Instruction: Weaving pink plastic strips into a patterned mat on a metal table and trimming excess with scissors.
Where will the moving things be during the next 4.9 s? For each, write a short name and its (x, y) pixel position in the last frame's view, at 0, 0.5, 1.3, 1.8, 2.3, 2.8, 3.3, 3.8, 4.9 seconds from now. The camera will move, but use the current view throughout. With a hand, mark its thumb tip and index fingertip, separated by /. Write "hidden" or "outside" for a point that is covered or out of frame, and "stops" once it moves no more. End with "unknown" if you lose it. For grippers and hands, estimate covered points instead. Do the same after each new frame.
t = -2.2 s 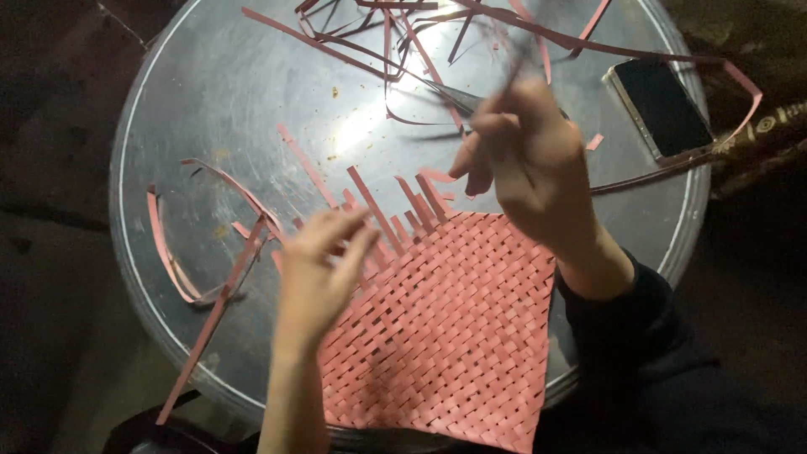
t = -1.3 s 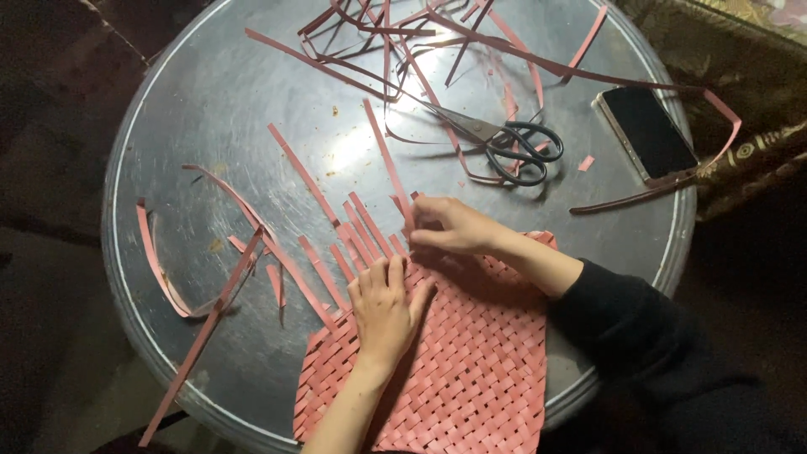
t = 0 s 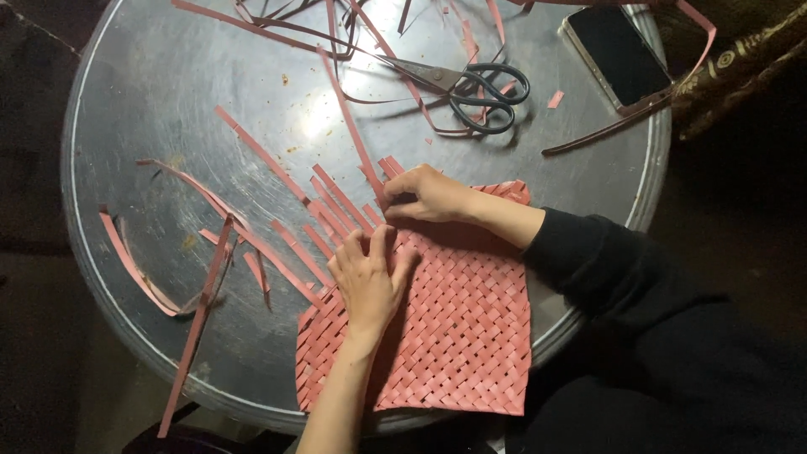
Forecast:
straight pink plastic strip: (351, 124) (338, 137) (347, 144) (334, 150) (333, 147) (345, 140) (333, 147) (358, 203) (406, 96)
left hand: (418, 253)/(389, 232) (429, 259)/(389, 237) (423, 254)/(388, 236) (421, 253)/(390, 239) (425, 254)/(382, 232) (425, 255)/(381, 233) (425, 255)/(379, 228) (384, 241)/(334, 223) (421, 258)/(370, 223)
right hand: (388, 215)/(385, 212) (387, 218)/(386, 216) (387, 220)/(388, 223) (387, 221)/(386, 224) (384, 217)/(384, 218) (385, 220)/(385, 220) (386, 216)/(381, 218) (412, 274)/(413, 280) (387, 208)/(383, 204)

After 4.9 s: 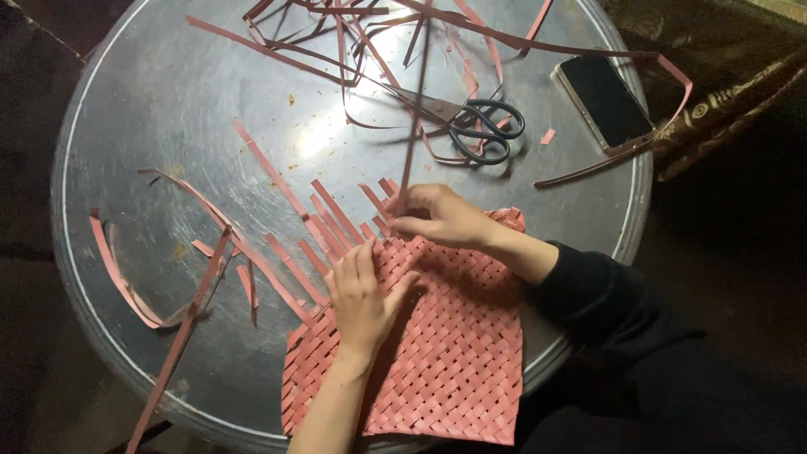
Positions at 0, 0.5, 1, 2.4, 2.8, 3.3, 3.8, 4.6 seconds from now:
pink woven mat: (410, 334) (407, 336) (408, 336) (421, 327) (420, 326) (423, 325) (429, 325) (427, 331)
straight pink plastic strip: (415, 120) (398, 121) (394, 130) (336, 175) (327, 179) stops
left hand: (418, 275)/(371, 238) (418, 281)/(382, 252) (422, 281)/(385, 253) (431, 281)/(380, 246) (431, 279)/(382, 246) (426, 281)/(385, 253) (381, 325)/(334, 292) (347, 312)/(341, 301)
right hand: (391, 223)/(387, 220) (384, 233)/(380, 227) (387, 230)/(382, 225) (380, 231)/(384, 231) (383, 238)/(382, 228) (391, 250)/(382, 234) (394, 253)/(381, 240) (391, 258)/(386, 254)

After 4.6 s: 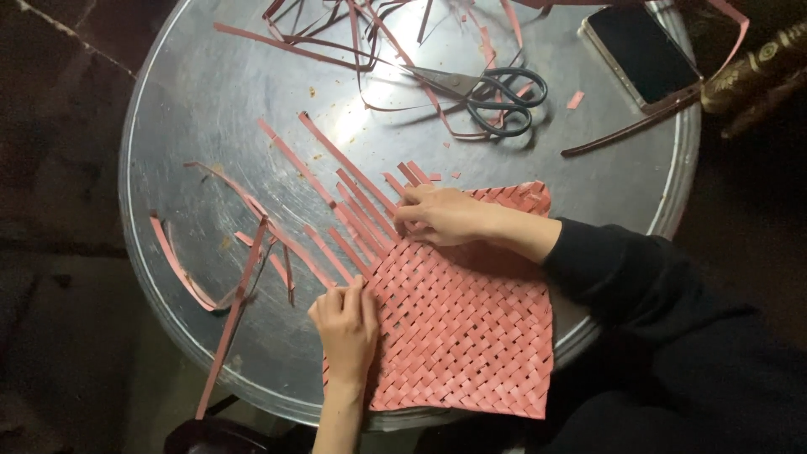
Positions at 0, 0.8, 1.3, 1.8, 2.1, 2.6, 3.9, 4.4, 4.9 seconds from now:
pink woven mat: (448, 309) (466, 305) (465, 304) (459, 300) (455, 295) (458, 298) (453, 305) (437, 314) (438, 311)
long pink plastic strip: (233, 315) (233, 315) (233, 315) (233, 315) (254, 294) (172, 273) (257, 250) (244, 223) (299, 172)
left hand: (370, 293)/(363, 282) (368, 295)/(336, 278) (349, 295)/(333, 274) (309, 313)/(290, 296) (249, 330)/(238, 319) (258, 339)/(252, 331) (337, 322)/(337, 311) (334, 327)/(334, 316) (330, 319)/(334, 315)
right hand: (410, 239)/(404, 235) (425, 258)/(411, 251) (374, 292)/(341, 290) (371, 292)/(340, 288) (367, 294)/(352, 298) (362, 293)/(348, 297) (350, 299)/(349, 295) (342, 287)/(341, 285) (499, 115)/(478, 36)

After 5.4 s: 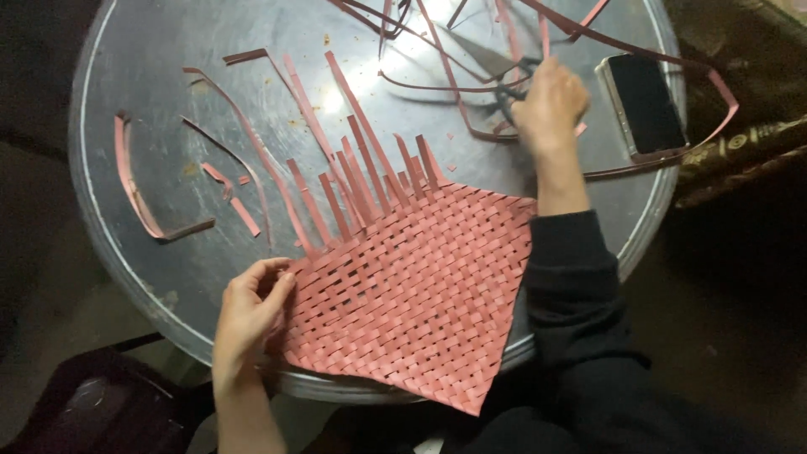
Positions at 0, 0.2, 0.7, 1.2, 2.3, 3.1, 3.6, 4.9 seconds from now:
pink woven mat: (403, 290) (409, 291) (405, 294) (406, 292) (402, 299) (396, 304) (401, 309) (392, 301)
black-handled scissors: (507, 76) (500, 57) (364, 241) (361, 239) (361, 233) (357, 183) (506, 88) (491, 92)
left hand: (291, 274)/(293, 265) (290, 275)/(286, 270) (287, 270)/(260, 280) (285, 274)/(256, 287) (285, 269)/(259, 294) (285, 269)/(268, 268) (287, 274)/(288, 261) (197, 227)/(195, 218)
right hand: (506, 99)/(546, 75) (465, 84)/(512, 58) (371, 273)/(399, 226) (363, 270)/(396, 225) (374, 250)/(393, 221) (382, 208)/(385, 170) (518, 115)/(541, 86) (355, 203)/(356, 187)

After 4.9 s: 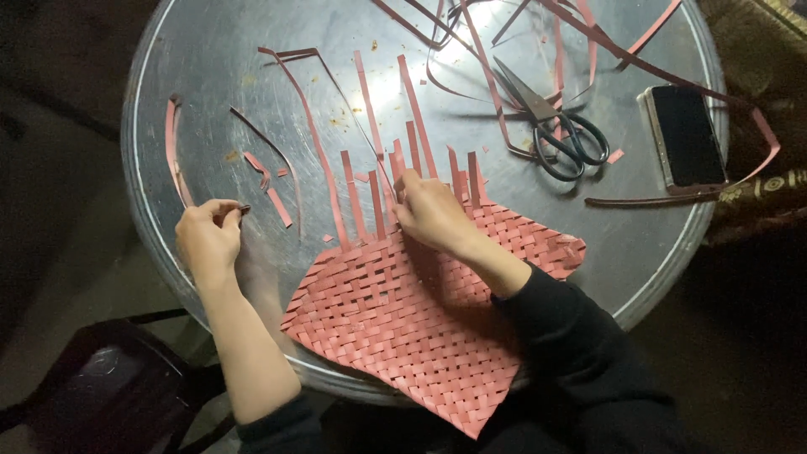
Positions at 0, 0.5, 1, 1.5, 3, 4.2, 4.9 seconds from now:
pink woven mat: (422, 309) (422, 309) (422, 309) (422, 309) (429, 297) (441, 292) (444, 294)
long pink plastic strip: (353, 116) (336, 95) (395, 100) (485, 64) (514, 122) stops
bent pink plastic strip: (178, 177) (216, 103) (187, 173) (219, 167) (383, 211) (278, 195) (306, 205)
left hand: (238, 214)/(237, 205) (224, 194)/(232, 182) (275, 197)/(230, 161) (276, 200)/(260, 171) (337, 268)/(345, 256) (339, 266)/(341, 248) (336, 266)/(337, 250)
right hand: (394, 209)/(397, 194) (388, 196)/(376, 183) (412, 159)/(405, 148) (487, 101)/(481, 94) (328, 193)/(328, 189) (335, 234)/(331, 231) (337, 232)/(335, 230)

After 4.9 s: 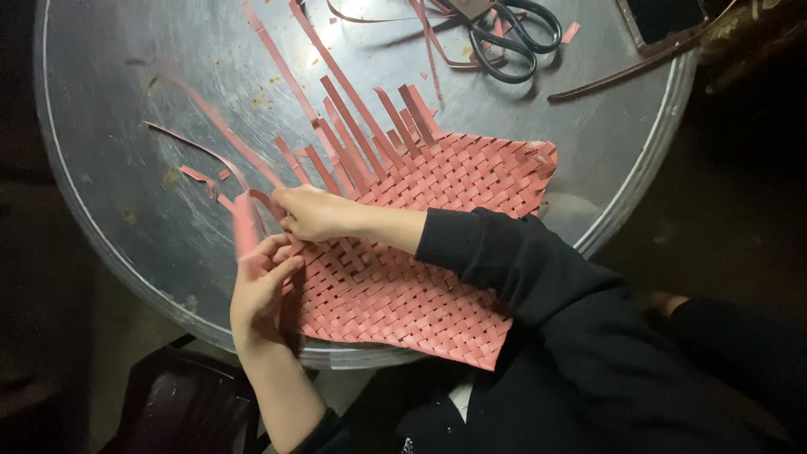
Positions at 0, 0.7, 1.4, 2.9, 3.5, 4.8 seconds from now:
pink woven mat: (416, 252) (415, 255) (407, 260) (387, 282) (393, 274) (392, 273)
bent pink plastic strip: (246, 208) (251, 250) (223, 201) (372, 233) (390, 230) (349, 191)
left hand: (303, 257)/(298, 241) (298, 263)/(296, 241) (294, 247)/(293, 227) (286, 245)/(290, 235) (299, 248)/(296, 228) (275, 225)/(283, 224)
right hand: (289, 224)/(289, 222) (278, 236)/(280, 234) (292, 235)/(294, 230) (305, 236)/(294, 239) (304, 231)/(299, 235) (315, 231)/(301, 218)

